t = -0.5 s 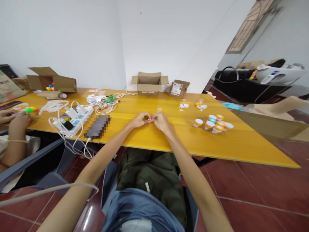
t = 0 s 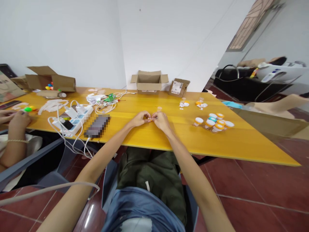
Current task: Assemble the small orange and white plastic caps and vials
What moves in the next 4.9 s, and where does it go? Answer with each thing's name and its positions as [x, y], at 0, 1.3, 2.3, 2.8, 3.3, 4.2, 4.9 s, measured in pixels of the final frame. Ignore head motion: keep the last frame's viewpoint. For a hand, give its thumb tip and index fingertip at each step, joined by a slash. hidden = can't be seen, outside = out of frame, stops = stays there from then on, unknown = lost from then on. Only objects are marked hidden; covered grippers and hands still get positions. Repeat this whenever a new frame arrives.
right hand: [151, 119]/[149, 120] [151, 119]/[150, 121] [152, 119]/[150, 121] [152, 119]/[150, 120] [152, 118]/[151, 119] [151, 118]/[150, 119] [156, 116]/[154, 116]

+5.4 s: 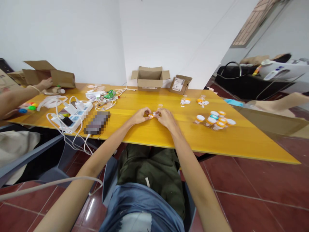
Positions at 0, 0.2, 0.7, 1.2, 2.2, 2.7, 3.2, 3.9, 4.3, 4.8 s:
right hand: [154, 116]/[153, 116] [154, 115]/[153, 116] [153, 112]/[153, 116] [151, 114]/[151, 115] [151, 117]/[147, 117] [150, 117]/[147, 116] [149, 118]/[147, 116] [162, 111]/[162, 109] [161, 113]/[160, 113] [158, 114]/[155, 112]

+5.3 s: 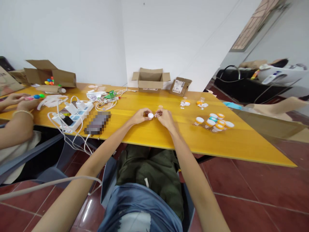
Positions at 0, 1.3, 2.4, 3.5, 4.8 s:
small white plastic nozzle: [156, 115] [151, 113] stops
right hand: [155, 115]/[153, 115] [151, 114]/[148, 115] [151, 114]/[147, 116] [150, 114]/[146, 116] [148, 113]/[146, 115]

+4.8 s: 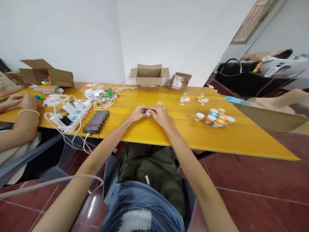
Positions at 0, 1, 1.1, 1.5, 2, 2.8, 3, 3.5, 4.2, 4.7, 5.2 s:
orange and white plastic cap base: [149, 114] [147, 105] stops
round white plastic cap: [149, 113] [147, 103] [147, 103] [147, 104] [148, 104] stops
small white plastic nozzle: [149, 111] [146, 101] [146, 100] [145, 101] [146, 102] [144, 105] stops
left hand: [151, 118]/[150, 112] [149, 107]/[147, 102] [149, 107]/[147, 102] [150, 107]/[148, 103] [150, 108]/[148, 104] [150, 109]/[148, 105] [150, 109]/[148, 106] [149, 107]/[149, 105] [150, 106]/[151, 107] [152, 109]/[149, 103] [151, 110]/[150, 105]
right hand: [147, 110]/[145, 112] [147, 106]/[148, 106] [147, 106]/[148, 106] [146, 106]/[148, 106] [148, 104]/[148, 106] [148, 106]/[149, 106] [148, 106]/[148, 107] [149, 105]/[150, 106] [150, 106]/[151, 107] [148, 105]/[149, 107] [147, 106]/[148, 106]

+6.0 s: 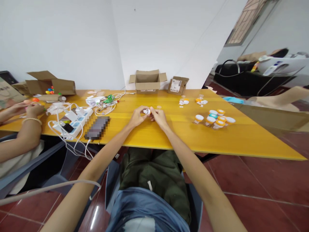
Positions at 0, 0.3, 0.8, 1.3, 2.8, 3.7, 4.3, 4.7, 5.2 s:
clear plastic vial: [159, 108] [159, 108] [156, 110] [153, 110] [151, 111] stops
left hand: [149, 115]/[150, 110] [148, 116]/[150, 112] [148, 118]/[149, 113] [149, 116]/[148, 110] [149, 110]/[148, 113] [147, 107]/[147, 112] [148, 108]/[147, 112] [149, 112]/[149, 110] [150, 115]/[149, 110]
right hand: [147, 107]/[148, 114] [155, 109]/[154, 104] [156, 113]/[152, 109] [152, 108]/[153, 107] [148, 112]/[148, 110] [147, 113]/[148, 111] [147, 112]/[147, 112] [149, 108]/[149, 115] [148, 106]/[151, 116]

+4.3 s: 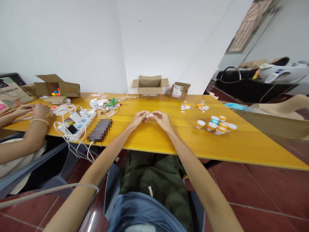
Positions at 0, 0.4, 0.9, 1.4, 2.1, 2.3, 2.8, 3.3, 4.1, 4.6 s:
left hand: [150, 112]/[149, 116] [152, 116]/[151, 114] [153, 119]/[151, 114] [151, 113]/[149, 118] [152, 117]/[151, 114] [151, 114]/[150, 116] [151, 113]/[149, 117] [153, 118]/[151, 112] [150, 110]/[147, 118] [150, 110]/[147, 118]

